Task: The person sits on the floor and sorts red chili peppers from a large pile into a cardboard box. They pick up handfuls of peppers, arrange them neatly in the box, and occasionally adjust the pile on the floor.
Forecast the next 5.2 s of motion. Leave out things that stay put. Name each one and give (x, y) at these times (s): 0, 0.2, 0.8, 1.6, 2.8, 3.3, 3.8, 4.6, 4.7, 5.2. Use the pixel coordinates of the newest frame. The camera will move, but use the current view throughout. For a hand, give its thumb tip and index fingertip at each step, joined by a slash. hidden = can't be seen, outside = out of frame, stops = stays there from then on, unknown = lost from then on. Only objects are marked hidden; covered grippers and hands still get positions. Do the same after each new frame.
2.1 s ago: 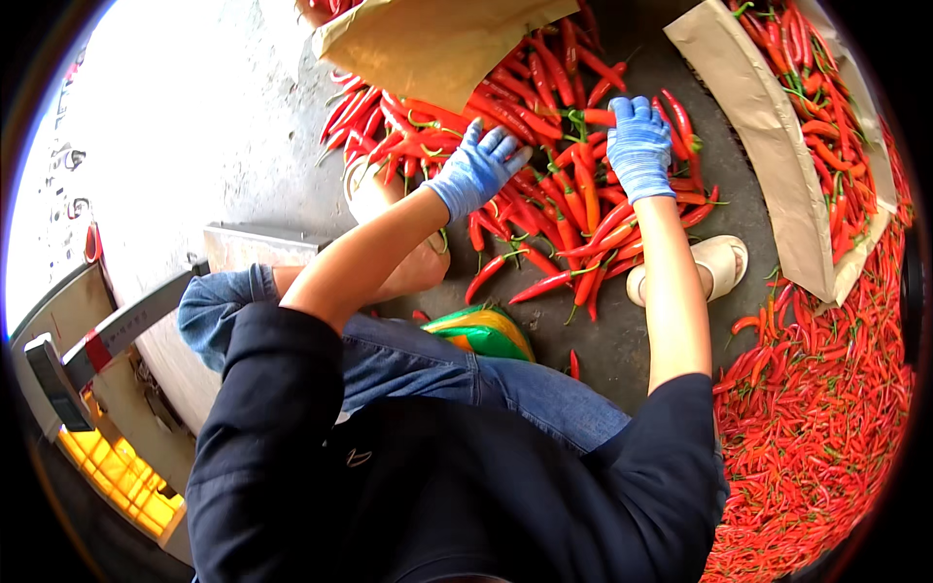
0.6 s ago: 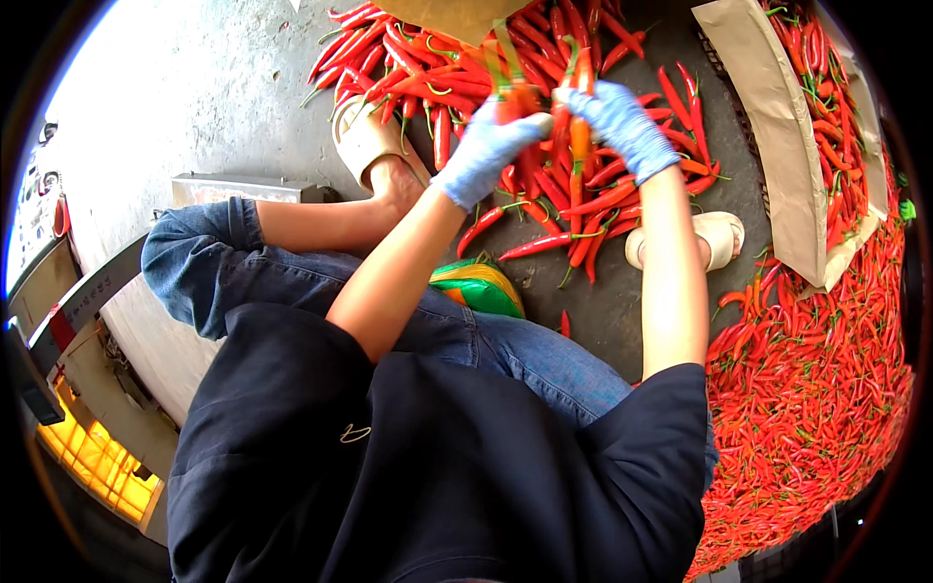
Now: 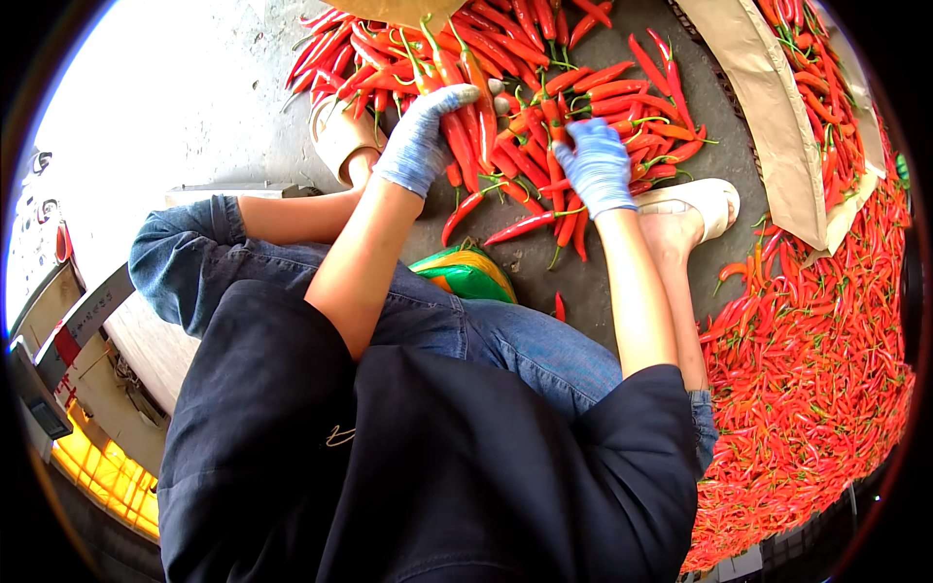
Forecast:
large bunch of red chilies: (458, 114) (427, 123) (441, 125) (462, 117) (456, 104) (467, 111) (465, 112) (468, 106) (467, 103) (455, 90)
left hand: (471, 88)/(494, 87) (442, 106)/(457, 86) (452, 109)/(474, 100) (480, 107)/(489, 92) (412, 76)/(451, 53) (413, 71)/(450, 51) (414, 71)/(453, 51) (409, 63)/(429, 48) (410, 62)/(436, 44) (389, 65)/(439, 35)
right hand: (568, 137)/(577, 125) (586, 112)/(604, 104) (545, 111)/(569, 100) (456, 70)/(499, 70) (543, 175)/(558, 160) (551, 203)/(561, 197) (462, 209)/(493, 202) (529, 170)/(544, 157) (540, 144)/(555, 144) (573, 129)/(558, 107)

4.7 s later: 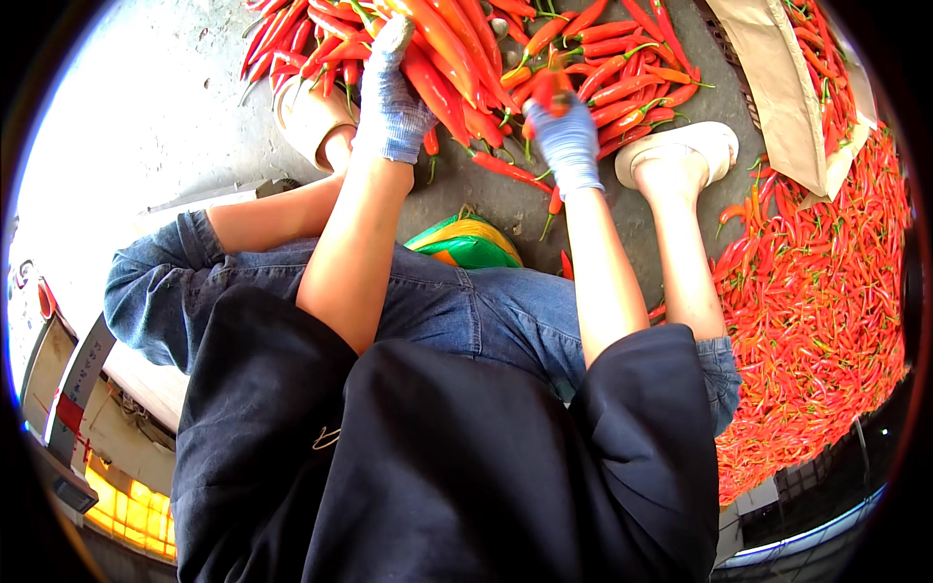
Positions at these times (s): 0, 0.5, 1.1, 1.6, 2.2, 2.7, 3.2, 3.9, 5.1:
large bunch of red chilies: (455, 61) (444, 47) (432, 44) (420, 40) (405, 43) (530, 104) (834, 179) (739, 155) hidden
left hand: (388, 22)/(409, 2) (365, 27)/outside (366, 30)/(418, 12) (371, 27)/outside (370, 32)/(396, 12) (549, 120)/(542, 64) (857, 244)/(860, 123) (756, 145)/(766, 142) unknown
right hand: (531, 99)/(546, 98) (565, 81)/(547, 59) (503, 105)/(530, 93) (490, 70)/(558, 79) (507, 57)/(513, 53) (585, 78)/(557, 72) (854, 189)/(827, 145) (753, 175)/(737, 138) unknown

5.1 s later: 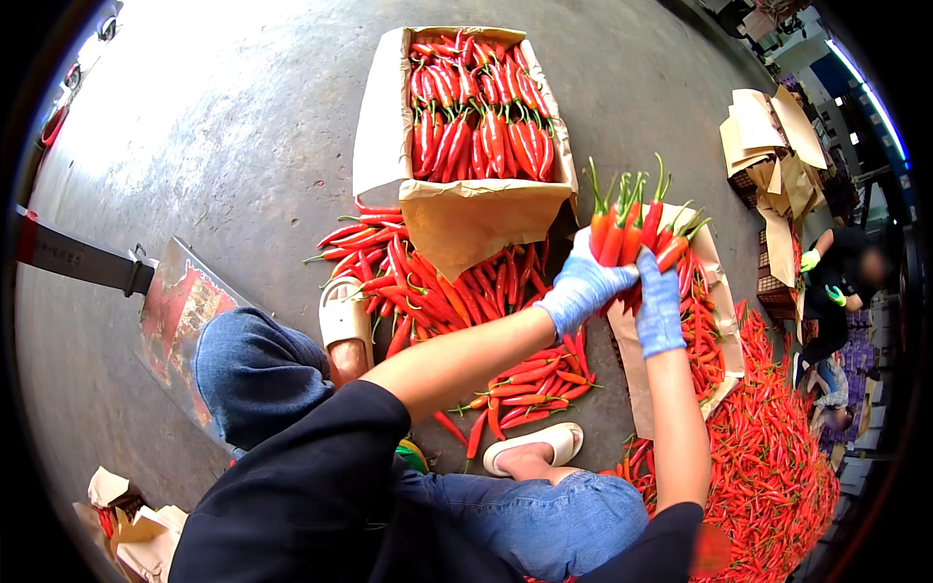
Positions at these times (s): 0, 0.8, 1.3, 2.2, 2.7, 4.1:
large bunch of red chilies: (630, 240) (389, 142) (428, 131) (417, 135) (384, 149) (422, 138)
left hand: (636, 266)/(612, 230) (392, 136)/(402, 137) (445, 131)/(427, 142) (428, 133)/(415, 154) (390, 137)/(386, 158) (430, 133)/(423, 154)
right hand: (637, 249)/(638, 235) (435, 145)/(494, 134) (456, 133)/(500, 130) (434, 130)/(453, 106) (440, 122)/(448, 127) (435, 173)/(463, 162)

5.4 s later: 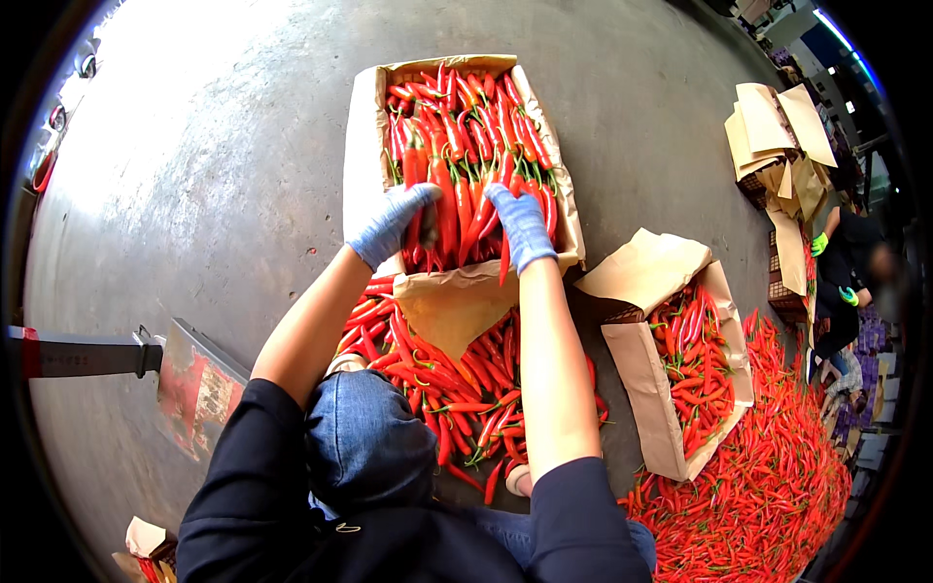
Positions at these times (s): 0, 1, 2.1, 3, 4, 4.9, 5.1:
large bunch of red chilies: (429, 197) (429, 217) stops
small bunch of red chilies: hidden (454, 127) (530, 279) (499, 170) (431, 130) (434, 133) hidden
few red chilies: (507, 233) (553, 251) hidden hidden hidden hidden hidden
left hand: (441, 185)/(437, 208) (435, 145)/(449, 113) (538, 233)/(552, 228) (493, 187)/(508, 159) (444, 130)/(442, 101) (431, 115)/(436, 97) (380, 127)/(373, 113)
right hand: (482, 186)/(484, 193) (554, 234)/(543, 241) (581, 315)/(543, 297) (503, 295)/(537, 260) (516, 284)/(515, 275) (495, 142)/(507, 132) (583, 213)/(589, 211)

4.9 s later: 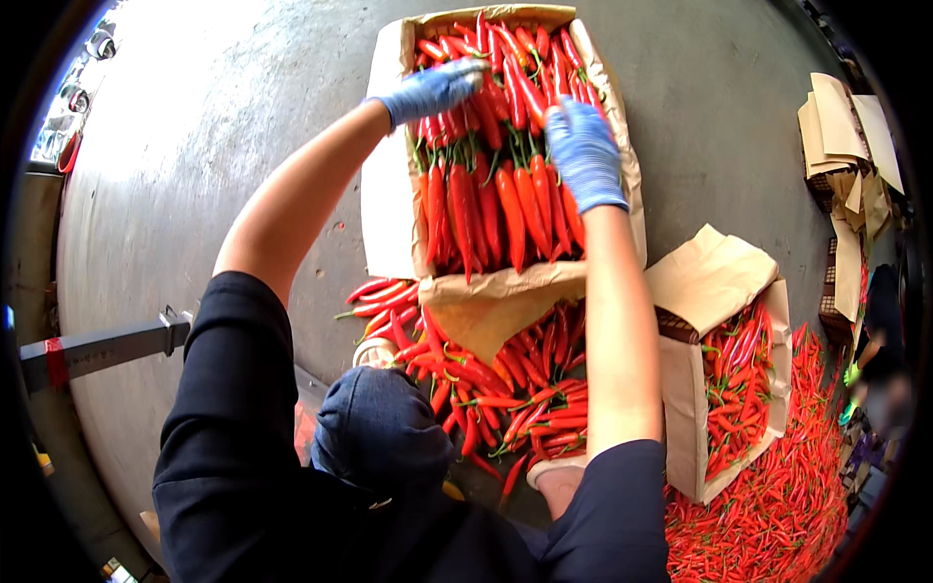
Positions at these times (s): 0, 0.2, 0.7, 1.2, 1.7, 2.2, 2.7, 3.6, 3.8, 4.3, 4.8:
paper-lined box of neatly packed red chilies: (507, 153) (507, 153) (524, 201) (438, 183) (459, 229) (434, 333) stops
handful of red chilies: hidden hidden hidden hidden hidden hidden (521, 427) (474, 410) (453, 387) (459, 380) (437, 378)
left hand: (477, 85)/(483, 62) (411, 101)/(405, 82) (437, 230)/(436, 224) (302, 107)/(307, 108) (388, 174)/(400, 154) (511, 440)/(524, 424) (527, 444)/(519, 417) (491, 403)/(491, 398) (475, 382)/(471, 375) (473, 377)/(466, 368) (446, 369)/(440, 363)
right hand: (556, 122)/(570, 109) (652, 214)/(658, 210) (653, 231)/(651, 237) (408, 248)/(404, 273) (534, 387)/(540, 380) (566, 414)/(565, 401) (506, 441)/(517, 425) (522, 415)/(522, 402) (505, 398)/(512, 385) (511, 360)/(521, 345) (490, 367)/(510, 345)

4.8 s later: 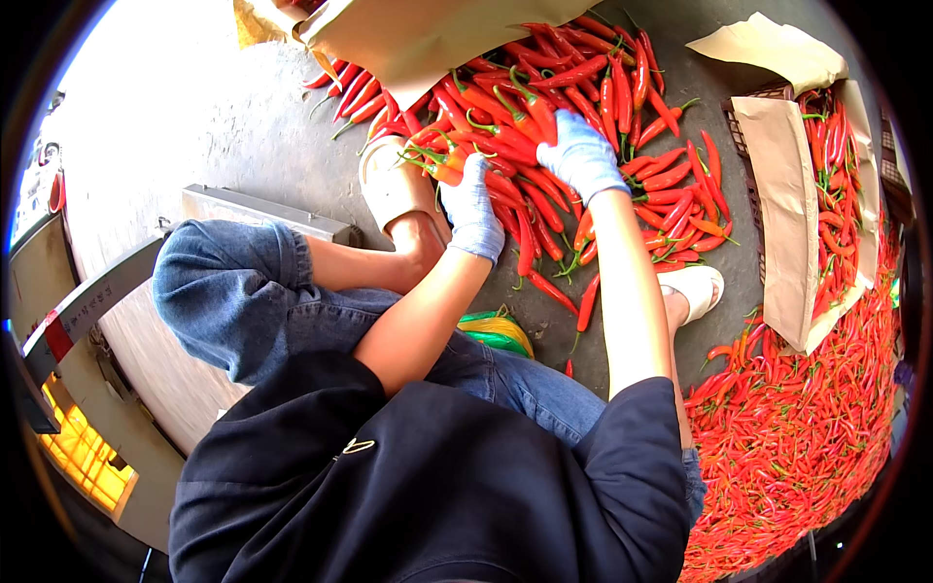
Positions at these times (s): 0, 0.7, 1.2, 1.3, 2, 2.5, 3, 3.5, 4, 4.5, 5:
paper-lined box of neatly packed red chilies: (408, 32) (408, 32) (408, 32) (408, 32) outside outside outside stops
handful of red chilies: (466, 172) (544, 164) (630, 119) (672, 100) (685, 33) outside outside outside hidden hidden hidden
small loose pile of red chilies: (554, 153) (554, 153) (554, 153) (554, 153) (554, 153) (554, 153) (554, 153) (554, 153) (554, 153) (521, 160) (576, 186)
left hand: (475, 155)/(467, 153) (573, 173)/(561, 146) (649, 153)/(604, 93) (691, 129)/(636, 64) outside outside unknown
right hand: (534, 150)/(554, 124) (547, 236)/(588, 173) (582, 153)/(630, 130) (625, 122)/(652, 104) (661, 47)/(660, 34) unknown

